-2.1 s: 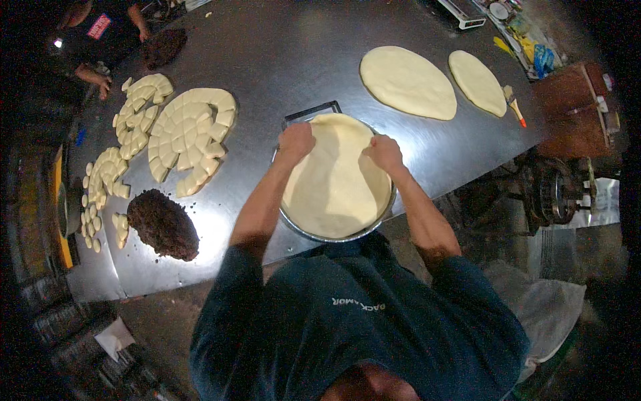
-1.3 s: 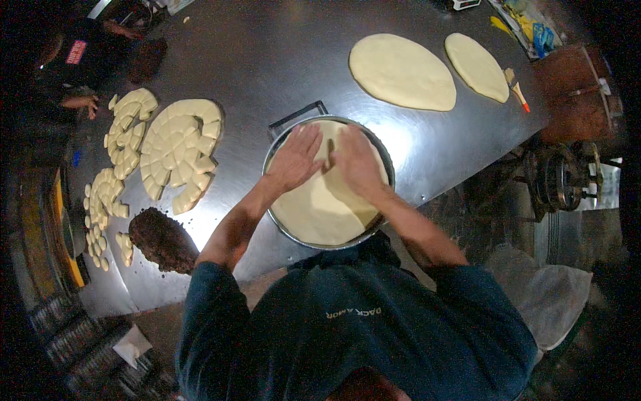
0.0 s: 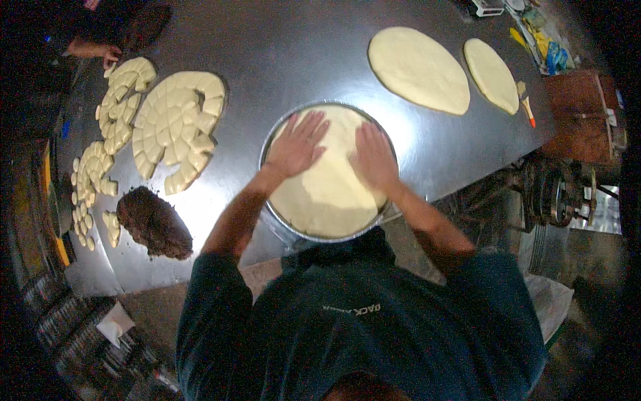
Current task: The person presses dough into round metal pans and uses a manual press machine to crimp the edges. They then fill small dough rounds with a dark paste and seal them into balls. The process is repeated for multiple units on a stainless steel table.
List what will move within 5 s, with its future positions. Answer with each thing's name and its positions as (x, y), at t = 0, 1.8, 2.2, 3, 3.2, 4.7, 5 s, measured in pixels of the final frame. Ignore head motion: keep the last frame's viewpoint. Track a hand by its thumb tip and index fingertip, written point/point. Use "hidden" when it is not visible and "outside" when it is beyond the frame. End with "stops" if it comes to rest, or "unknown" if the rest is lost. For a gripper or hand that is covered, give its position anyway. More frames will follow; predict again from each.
round metal pan with handle: (329, 171) (364, 169) (376, 176) (398, 180) (413, 194) (553, 203) (553, 203)
round sheet of pale dough: (327, 172) (363, 170) (373, 177) (394, 178) (407, 191) hidden hidden
long dark metal press lever: hidden hidden hidden hidden hidden (613, 200) (617, 215)
left hand: (325, 151)/(328, 126) (369, 158)/(375, 131) (382, 156)/(382, 128) (333, 207)/(316, 212) (359, 237)/(356, 230) (589, 188)/(591, 189) (606, 207)/(608, 200)
right hand: (348, 155)/(358, 127) (376, 160)/(390, 138) (390, 158)/(398, 131) (435, 204)/(437, 198) (447, 212)/(434, 208) unknown

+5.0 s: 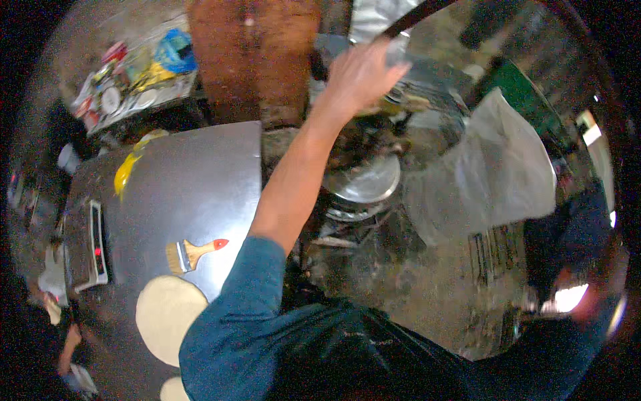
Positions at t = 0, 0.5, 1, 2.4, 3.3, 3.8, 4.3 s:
round metal pan with handle: (359, 206) (359, 206) (359, 206) (359, 206) (364, 251) (397, 304) outside
round sheet of pale dough: hidden hidden hidden hidden (361, 251) (383, 295) (368, 396)
long dark metal press lever: (426, 10) (463, 179) (389, 194) hidden hidden hidden hidden
left hand: (406, 70)/(389, 49) (479, 245)/(496, 228) (434, 315)/(433, 314) outside (313, 247)/(325, 246) (353, 346)/(353, 321) outside
right hand: outside (500, 324)/(507, 299) (429, 309)/(416, 312) (521, 166)/(487, 170) (409, 243)/(404, 245) (445, 246)/(434, 251) (500, 396)/outside

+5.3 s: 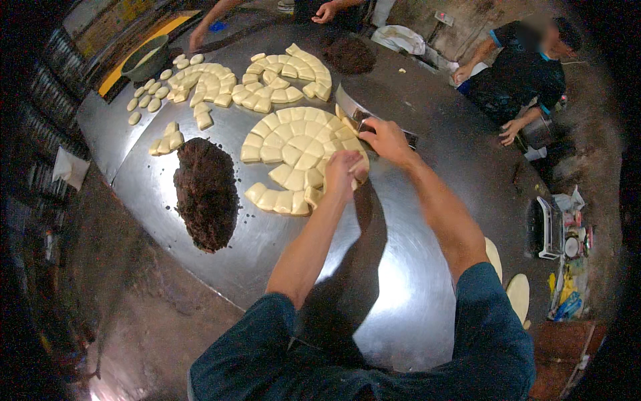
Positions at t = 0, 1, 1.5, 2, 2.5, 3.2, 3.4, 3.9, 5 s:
round metal pan with handle: (366, 120) (460, 186) (376, 302) (382, 307) (382, 307) (382, 307) (382, 307) (382, 307) (381, 312)
round sheet of pale dough: (351, 132) (381, 112) stops
round sheet of pale dough: (492, 259) (492, 259) (492, 259) (472, 274) (484, 278) (489, 337) (417, 320) (393, 303) (388, 315)
left hand: (344, 152)/(350, 152) (322, 246)/(321, 244) (340, 275)/(341, 257) (475, 234)/(473, 223) (491, 254)/(485, 250) (498, 317)/(497, 302) (443, 284)/(444, 272) (411, 259)/(418, 250) (351, 319)/(350, 297)
right hand: (362, 135)/(365, 126) (501, 215)/(489, 230) (428, 339)/(427, 339) (487, 267)/(494, 258) (496, 282)/(490, 276) (498, 362)/(507, 346) (450, 325)/(451, 315) (426, 302)/(438, 293) (397, 303)/(400, 294)

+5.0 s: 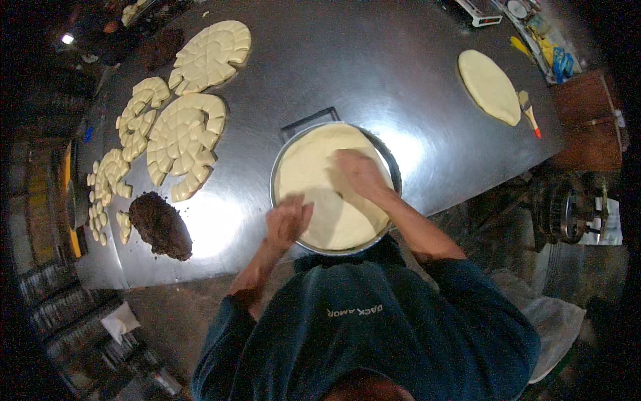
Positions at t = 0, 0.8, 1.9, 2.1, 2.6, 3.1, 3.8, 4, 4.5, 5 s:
round metal pan with handle: (335, 188) (342, 187) (344, 178) (344, 173) (338, 186) (361, 183) (359, 190) (363, 191) (371, 193) (378, 184)
round sheet of pale dough: (333, 187) (339, 183) (341, 174) (342, 170) (338, 184) (363, 182) (366, 188) (371, 188) (384, 186) (393, 175)
left hand: (313, 214)/(301, 196) (346, 153)/(347, 128) (341, 153)/(341, 128) (340, 148)/(335, 121) (361, 203)/(367, 171) (393, 182)/(392, 163) (360, 165)/(362, 135) (348, 174)/(345, 147) (359, 183)/(355, 154) (371, 145)/(367, 121)
right hand: (336, 170)/(337, 161) (352, 169)/(363, 140) (341, 160)/(350, 131) (349, 154)/(357, 126) (401, 173)/(410, 161) (405, 145)/(416, 133) (384, 177)/(402, 156) (385, 173)/(401, 150) (396, 166)/(401, 143) (396, 168)/(406, 141)

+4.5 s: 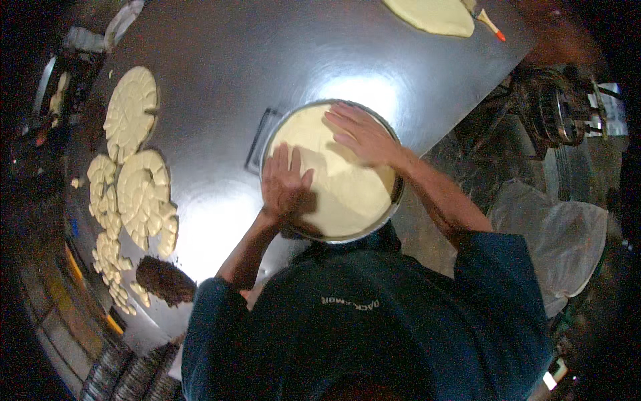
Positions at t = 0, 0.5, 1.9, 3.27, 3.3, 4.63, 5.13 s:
round metal pan with handle: (333, 170) (335, 158) (467, 156) (553, 126) stops
round sheet of pale dough: (332, 171) (336, 158) (467, 156) hidden hidden hidden hidden
long dark metal press lever: hidden hidden hidden hidden hidden (570, 149) (589, 160)
left hand: (310, 174)/(294, 147) (301, 134)/(289, 109) (436, 184)/(439, 169) unknown
right hand: (339, 141)/(337, 112) (341, 142)/(340, 109) (487, 180)/(477, 181) unknown

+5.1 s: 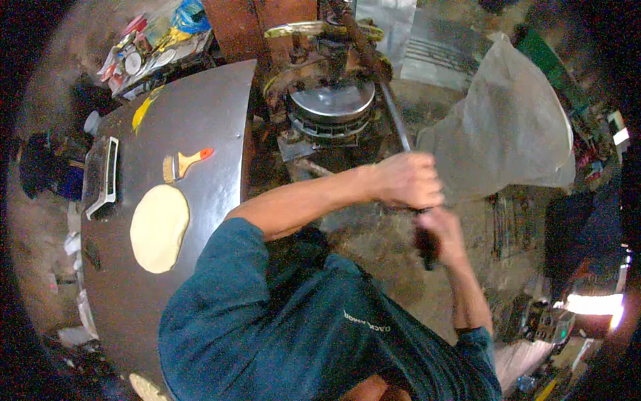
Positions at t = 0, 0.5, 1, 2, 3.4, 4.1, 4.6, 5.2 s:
round metal pan with handle: (332, 127) (332, 127) (339, 144) (258, 258) (151, 382) (198, 275) (222, 295) (233, 302)
round sheet of pale dough: hidden hidden (339, 154) (261, 271) (183, 363) stops
round sheet of pale dough: hidden hidden hidden hidden (100, 387) (100, 387) (100, 387) (159, 262)
right hand: (426, 211)/(420, 215) (376, 111)/(369, 126) (374, 160)/(361, 163) (270, 252)/(258, 249) (146, 392)/(141, 383) (201, 276)/(210, 281) (254, 264)/(268, 256) (145, 236)/(140, 223)

